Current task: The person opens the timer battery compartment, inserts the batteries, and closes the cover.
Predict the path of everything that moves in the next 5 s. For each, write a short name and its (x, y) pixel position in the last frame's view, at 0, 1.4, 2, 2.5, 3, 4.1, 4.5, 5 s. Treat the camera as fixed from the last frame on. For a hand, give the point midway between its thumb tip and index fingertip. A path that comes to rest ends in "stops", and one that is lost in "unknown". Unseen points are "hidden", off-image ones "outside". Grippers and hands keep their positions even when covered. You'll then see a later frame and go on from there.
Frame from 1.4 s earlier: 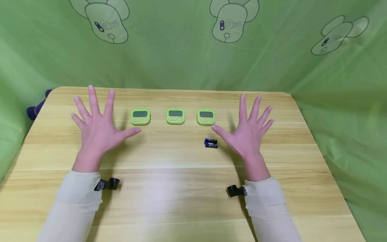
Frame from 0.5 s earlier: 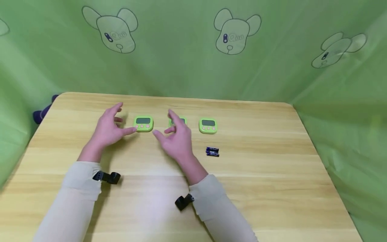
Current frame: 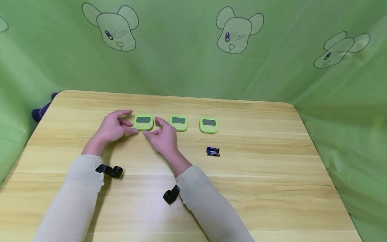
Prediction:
green digital timer: (143, 122) (145, 134) (162, 139) (166, 142) (165, 143) stops
green battery cover: hidden hidden hidden hidden (172, 144) (172, 144) (175, 143) (180, 146)
left hand: (145, 121) (150, 136) (167, 141) stops
right hand: (160, 124) (162, 138) (177, 143) (182, 146) (184, 141) (180, 142) (184, 145) (190, 146)

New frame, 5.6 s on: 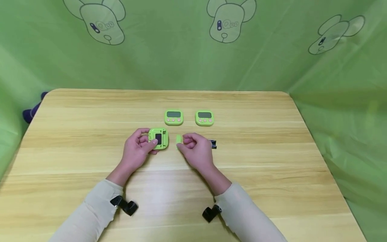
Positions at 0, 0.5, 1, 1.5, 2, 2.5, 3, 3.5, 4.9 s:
dark blue AAA battery: (214, 147) (214, 147) (214, 147) (208, 153) (206, 151) (192, 151) (175, 145) (166, 143) (166, 141)
right hand: (191, 141) (208, 148) (216, 150) (216, 155) (215, 153) (202, 153) (186, 147) (177, 144) (177, 139)

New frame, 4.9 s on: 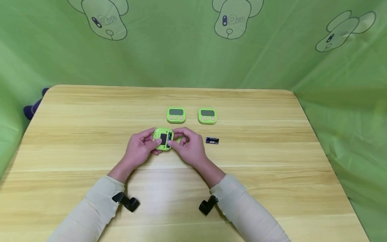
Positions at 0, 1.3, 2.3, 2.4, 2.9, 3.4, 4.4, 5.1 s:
green digital timer: (163, 139) (161, 137) (161, 138) (161, 139) (158, 134) (153, 128) (148, 117) (144, 115)
green battery cover: (180, 141) (177, 138) (169, 138) (169, 139) (165, 134) hidden hidden hidden
left hand: (171, 135) (168, 133) (168, 133) (168, 134) (165, 130) (158, 126) (150, 120) (148, 118)
right hand: (180, 137) (187, 135) (178, 137) (178, 138) (175, 135) (170, 131) (164, 122) (159, 118)

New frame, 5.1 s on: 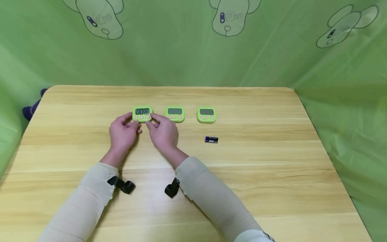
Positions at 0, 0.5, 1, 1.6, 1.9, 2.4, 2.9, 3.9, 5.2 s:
green digital timer: (175, 114) (175, 114) (175, 114) (175, 114) (174, 114) (173, 119) (169, 129) (165, 135) (161, 131)
left hand: (146, 117) (143, 120) (164, 126) (177, 116) (178, 117) (176, 124) (170, 132) (171, 131) (167, 128)
right hand: (158, 117) (161, 123) (183, 127) (191, 116) (190, 117) (189, 122) (183, 133) (180, 134) (185, 136)

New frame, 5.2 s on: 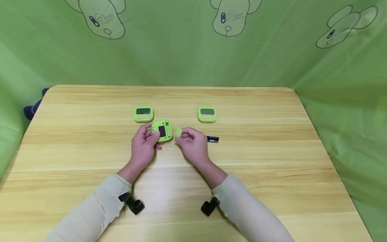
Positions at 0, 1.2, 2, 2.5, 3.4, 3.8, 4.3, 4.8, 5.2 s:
green battery cover: (178, 134) (179, 143) stops
dark blue AAA battery: (213, 141) (213, 141) (207, 147) (207, 145) (181, 136) (172, 136) (170, 134) stops
right hand: (186, 135) (215, 146) (214, 148) (215, 147) (191, 138) (182, 137) (182, 135) (180, 132) (182, 131)

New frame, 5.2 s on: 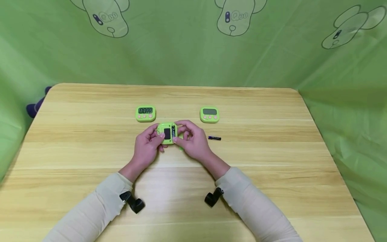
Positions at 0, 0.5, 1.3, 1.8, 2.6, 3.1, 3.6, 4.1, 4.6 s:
green digital timer: (167, 133) (165, 131) (166, 133) (166, 133) (166, 132) (169, 126) (177, 118) (180, 113) (179, 112)
green battery cover: (181, 143) (181, 143) (180, 134) (174, 133) (173, 131) hidden hidden hidden hidden
left hand: (174, 128) (172, 127) (173, 128) (173, 128) (172, 127) (174, 125) (181, 119) (183, 115) (183, 114)
right hand: (184, 131) (190, 136) (190, 132) (185, 129) (183, 130) (185, 131) (193, 119) (195, 114) (195, 114)

